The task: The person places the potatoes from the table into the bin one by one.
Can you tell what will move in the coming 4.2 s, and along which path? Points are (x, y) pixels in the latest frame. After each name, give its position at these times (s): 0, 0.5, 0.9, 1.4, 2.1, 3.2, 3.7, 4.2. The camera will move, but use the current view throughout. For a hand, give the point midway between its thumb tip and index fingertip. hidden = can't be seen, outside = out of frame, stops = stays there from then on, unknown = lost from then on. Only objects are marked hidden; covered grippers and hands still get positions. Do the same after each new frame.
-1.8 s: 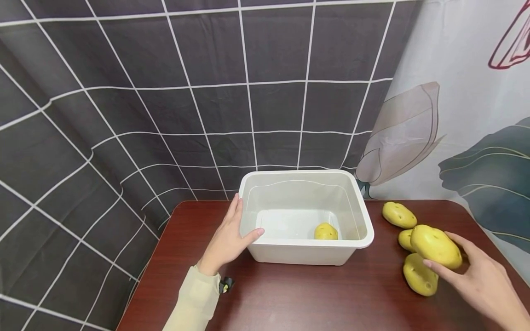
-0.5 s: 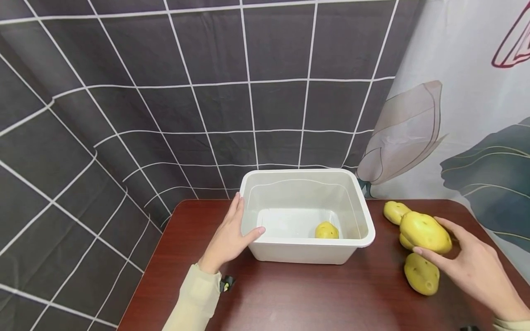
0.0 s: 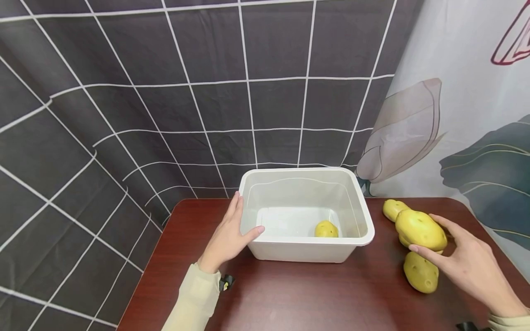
yellow oval potato: (421, 230) (418, 229) (415, 228) (412, 226) (406, 222) (390, 215) (383, 213) (375, 210)
right hand: (427, 233) (425, 231) (421, 229) (419, 229) (412, 224) (396, 218) (389, 216) (379, 214)

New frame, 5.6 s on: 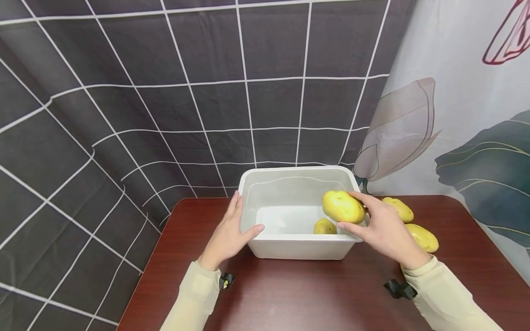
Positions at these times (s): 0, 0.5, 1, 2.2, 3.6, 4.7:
yellow oval potato: (344, 207) (336, 208) (329, 210) (318, 214) (312, 229) (312, 229)
right hand: (347, 209) (337, 210) (331, 212) (320, 216) (318, 218) (333, 214)

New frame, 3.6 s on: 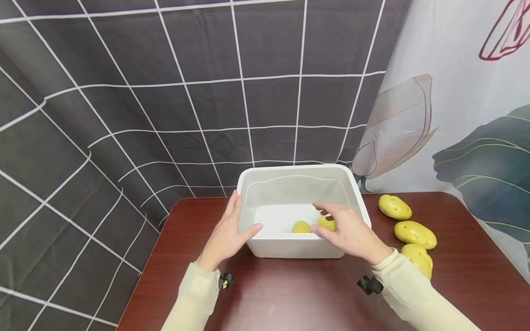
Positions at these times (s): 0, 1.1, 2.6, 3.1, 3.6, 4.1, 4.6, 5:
right hand: (316, 217) (331, 212) (365, 209) (375, 215) (383, 220) (392, 225) (396, 233) (401, 238)

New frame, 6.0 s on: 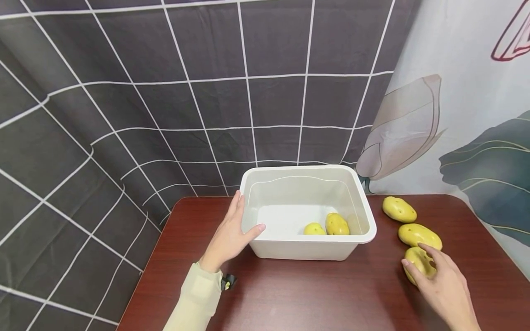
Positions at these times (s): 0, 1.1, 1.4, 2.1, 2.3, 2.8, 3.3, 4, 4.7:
right hand: (419, 254) (430, 258) (430, 260) (427, 263) (428, 263) (428, 264) (428, 264) (432, 266) (434, 264)

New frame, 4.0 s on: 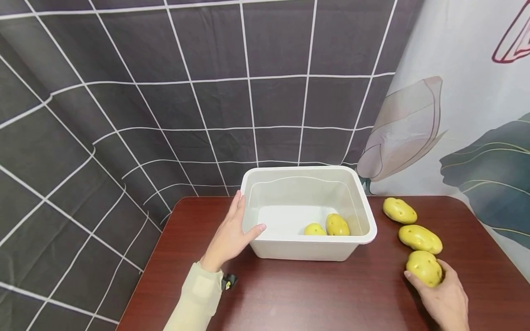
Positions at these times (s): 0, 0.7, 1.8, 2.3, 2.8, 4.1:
plump yellow potato with dark spots: (424, 268) (425, 267) (428, 263) (429, 260) (429, 258) (429, 252)
right hand: (432, 268) (435, 266) (437, 261) (440, 257) (438, 254) (438, 249)

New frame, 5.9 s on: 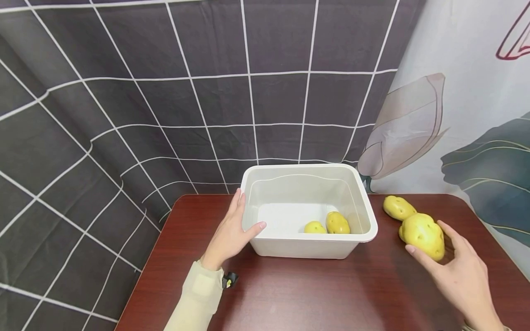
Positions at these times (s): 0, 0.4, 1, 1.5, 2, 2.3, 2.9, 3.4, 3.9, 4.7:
plump yellow potato with dark spots: (423, 236) (421, 234) (416, 229) (413, 227) (408, 225) (404, 222) (399, 220) (393, 219) (387, 217) (376, 216)
right hand: (429, 236) (428, 233) (422, 228) (417, 226) (414, 223) (411, 222) (404, 220) (395, 217) (389, 216) (378, 215)

